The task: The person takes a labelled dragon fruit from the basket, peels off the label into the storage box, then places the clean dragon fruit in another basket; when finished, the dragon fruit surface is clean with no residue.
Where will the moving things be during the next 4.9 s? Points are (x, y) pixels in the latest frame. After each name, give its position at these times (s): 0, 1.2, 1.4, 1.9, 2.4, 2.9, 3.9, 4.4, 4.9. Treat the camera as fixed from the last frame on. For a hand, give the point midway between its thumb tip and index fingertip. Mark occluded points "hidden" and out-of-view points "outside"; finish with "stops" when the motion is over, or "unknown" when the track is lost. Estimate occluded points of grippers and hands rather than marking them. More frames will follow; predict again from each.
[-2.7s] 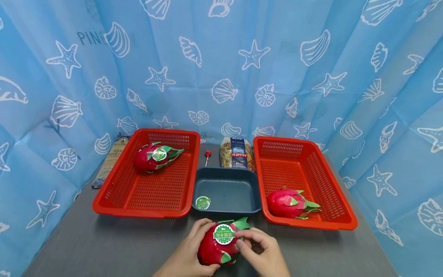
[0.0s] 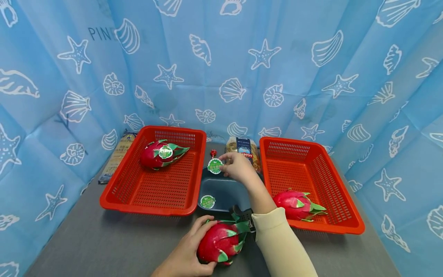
pink dragon fruit: (221, 242) (220, 242) (220, 241) (220, 242) (222, 245) (222, 245) (247, 213) (288, 166) (297, 170)
round green label sticker: (215, 165) (209, 189) stops
left hand: (224, 242) (223, 240) (224, 240) (223, 240) (226, 242) (226, 243) (247, 212) (289, 167) (301, 169)
right hand: (223, 165) (220, 179) (223, 174) (242, 169) (283, 167) (328, 172) (350, 201) stops

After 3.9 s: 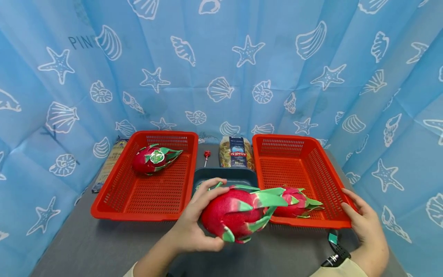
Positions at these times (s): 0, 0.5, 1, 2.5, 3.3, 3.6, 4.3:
pink dragon fruit: (234, 215) (274, 164) (288, 166) (285, 174) (278, 174) stops
left hand: (235, 213) (277, 165) (293, 165) (292, 169) (238, 164) (201, 164) (112, 166)

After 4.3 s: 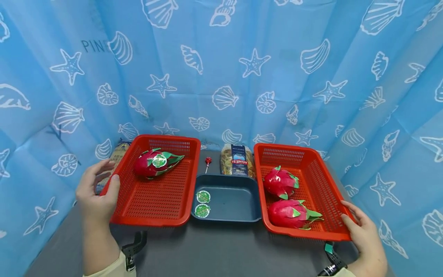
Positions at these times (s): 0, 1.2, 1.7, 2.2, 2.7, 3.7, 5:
round green label sticker: (159, 161) (159, 161) (159, 161) (159, 161) (159, 161) (159, 162) (148, 158)
left hand: (118, 167) (112, 185) stops
right hand: (348, 206) (328, 178) (278, 158) (227, 142) (184, 131) (173, 156) (164, 152)

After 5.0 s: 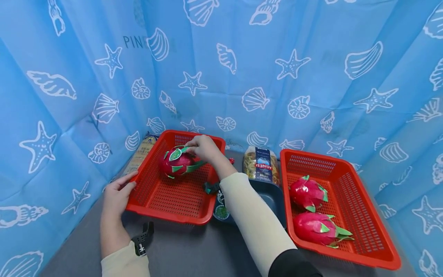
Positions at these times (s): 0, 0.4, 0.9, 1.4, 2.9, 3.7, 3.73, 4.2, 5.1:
pink dragon fruit: (178, 162) (171, 148) (192, 151) (234, 192) (237, 250) stops
round green label sticker: (176, 155) (174, 140) (205, 144) (254, 189) (251, 248) (251, 245) stops
left hand: (139, 175) (139, 175) (139, 176) (139, 177) (140, 176) (214, 189) (217, 192) (243, 233) (244, 245)
right hand: (190, 149) (192, 135) (225, 140) (275, 183) (266, 245) (264, 243) (264, 244) (263, 244) (258, 238)

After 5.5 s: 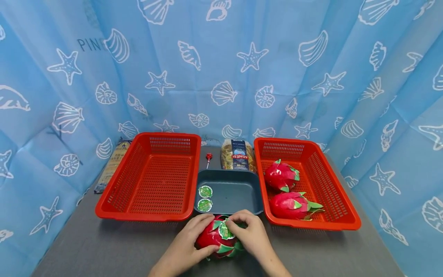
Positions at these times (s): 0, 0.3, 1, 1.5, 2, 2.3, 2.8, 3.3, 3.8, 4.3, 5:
pink dragon fruit: (217, 237) (218, 238) (215, 238) (215, 238) (215, 239) (215, 239) (216, 239) (216, 242) (217, 244) (217, 244) (226, 210)
round green label sticker: (226, 230) (231, 219) (222, 192) (223, 200) (226, 202) stops
left hand: (222, 232) (222, 233) (220, 234) (219, 234) (219, 234) (219, 234) (219, 234) (219, 235) (218, 235) (218, 234) (219, 198)
right hand: (231, 222) (234, 212) (232, 189) (231, 199) (232, 198) (230, 195) (233, 185) (263, 171) (323, 170) (355, 189) (351, 197)

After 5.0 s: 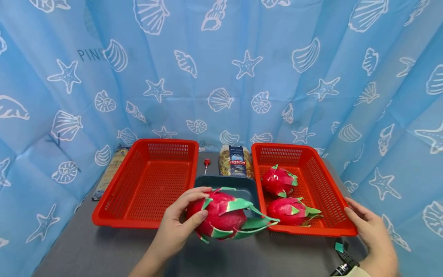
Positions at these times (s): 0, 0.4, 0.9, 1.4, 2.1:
pink dragon fruit: (220, 215) (232, 158) (269, 133) (285, 149) (287, 162)
left hand: (213, 203) (228, 144) (270, 118) (288, 136) (290, 153)

